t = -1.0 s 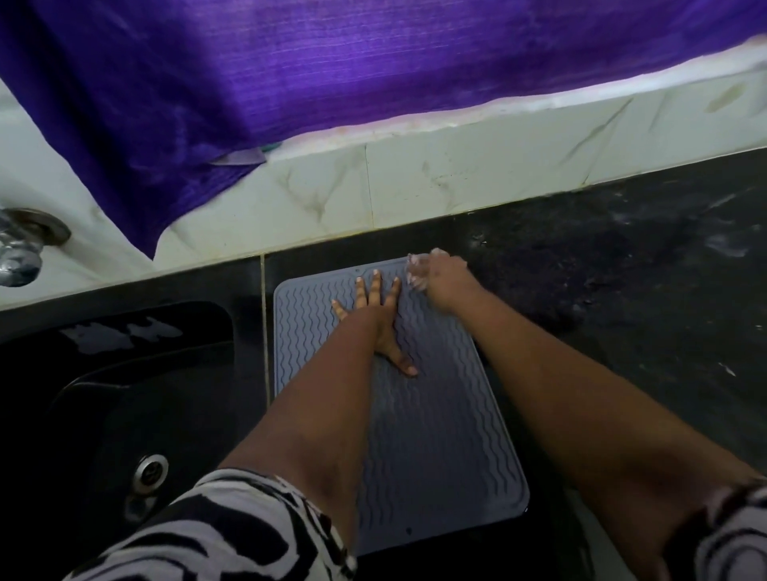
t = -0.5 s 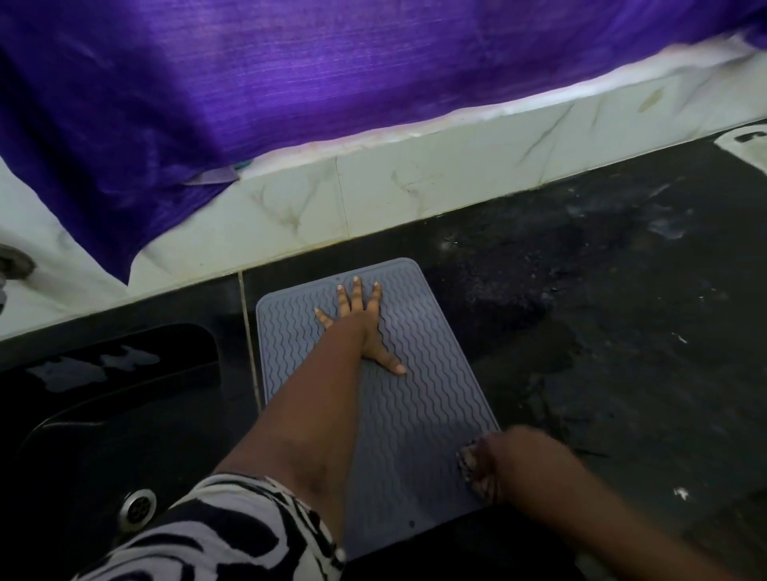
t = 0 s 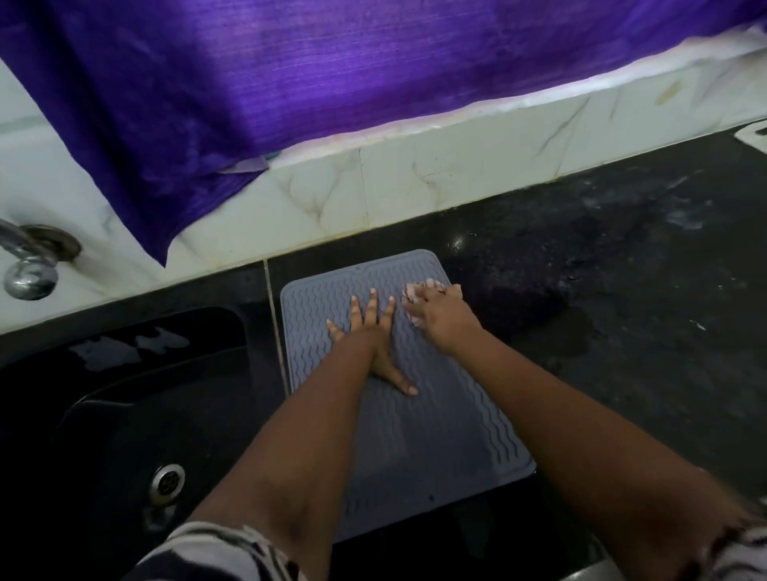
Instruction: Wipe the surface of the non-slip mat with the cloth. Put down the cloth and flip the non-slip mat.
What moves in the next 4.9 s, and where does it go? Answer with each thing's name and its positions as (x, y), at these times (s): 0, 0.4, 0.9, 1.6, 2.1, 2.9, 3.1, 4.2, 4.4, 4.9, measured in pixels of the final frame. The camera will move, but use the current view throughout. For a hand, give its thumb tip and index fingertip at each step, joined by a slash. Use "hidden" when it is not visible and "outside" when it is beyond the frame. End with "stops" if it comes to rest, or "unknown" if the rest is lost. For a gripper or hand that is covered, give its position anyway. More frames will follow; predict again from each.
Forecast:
gray ribbed non-slip mat: (393, 377) (393, 377) (393, 377) (393, 377) (393, 377) (393, 377) (393, 377) (397, 378) (404, 372) (391, 314)
pink checkered cloth: (422, 298) (500, 492) (484, 457) (606, 519) (671, 459) (583, 266) (563, 311) (562, 319) stops
left hand: (412, 396)/(389, 297) (412, 395)/(391, 301) (417, 421)/(385, 368) (591, 572)/(585, 495) (644, 442)/(656, 437) (575, 292)/(582, 267) (574, 354)/(561, 320) (387, 554)/(353, 477) (393, 510)/(372, 482) (302, 340)/(308, 318)
right hand: (418, 318)/(406, 295) (508, 510)/(482, 491) (495, 495)/(458, 447) (604, 520)/(630, 496) (680, 426)/(736, 457) (621, 281)/(589, 251) (601, 346)/(566, 315) (465, 536)/(439, 488) (460, 489)/(435, 457) (464, 281)/(454, 265)

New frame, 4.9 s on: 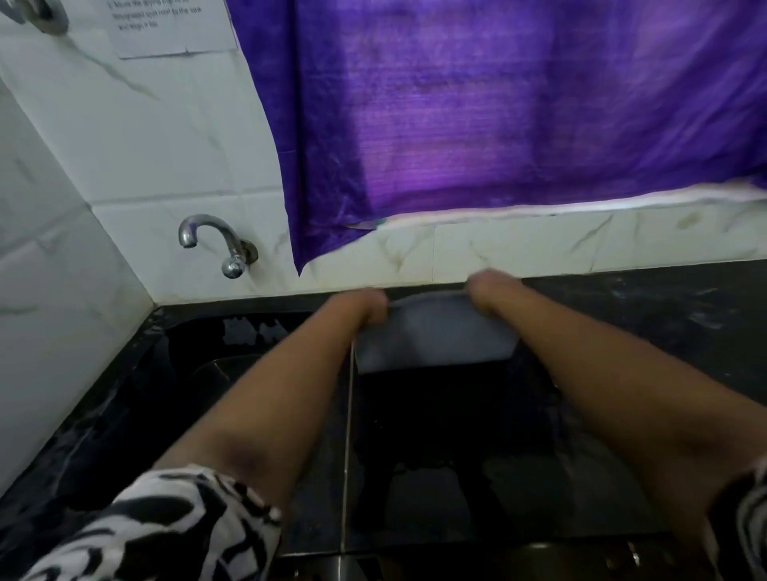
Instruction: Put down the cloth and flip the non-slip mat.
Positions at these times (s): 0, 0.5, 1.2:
gray ribbed non-slip mat: (434, 332) (426, 262) (437, 381)
left hand: (377, 315)/(381, 310) (374, 258)/(374, 252) (381, 461)/(388, 438)
right hand: (480, 300)/(478, 295) (482, 252)/(469, 246) (507, 465)/(491, 430)

